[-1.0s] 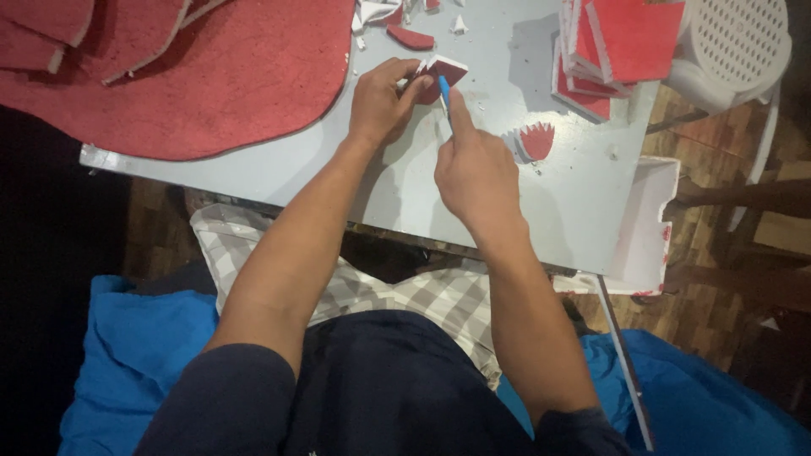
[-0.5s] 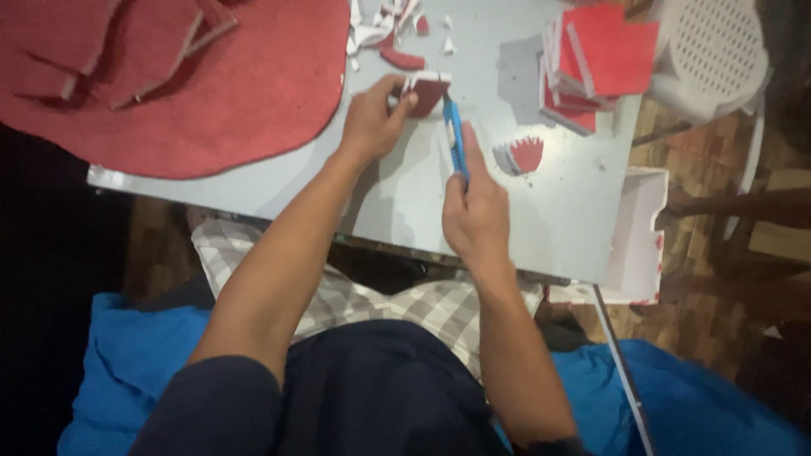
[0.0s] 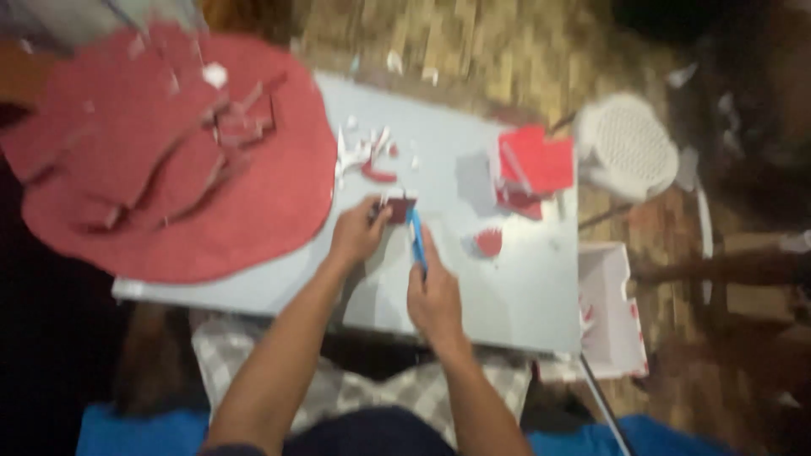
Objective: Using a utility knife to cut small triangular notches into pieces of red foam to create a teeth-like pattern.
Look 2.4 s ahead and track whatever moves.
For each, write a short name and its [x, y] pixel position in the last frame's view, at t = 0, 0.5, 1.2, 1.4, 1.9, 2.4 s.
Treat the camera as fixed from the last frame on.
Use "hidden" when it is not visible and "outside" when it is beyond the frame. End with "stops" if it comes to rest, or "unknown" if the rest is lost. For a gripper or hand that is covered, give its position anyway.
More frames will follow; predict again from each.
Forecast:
small red and white foam piece: [398, 209] [403, 203] [404, 196] stops

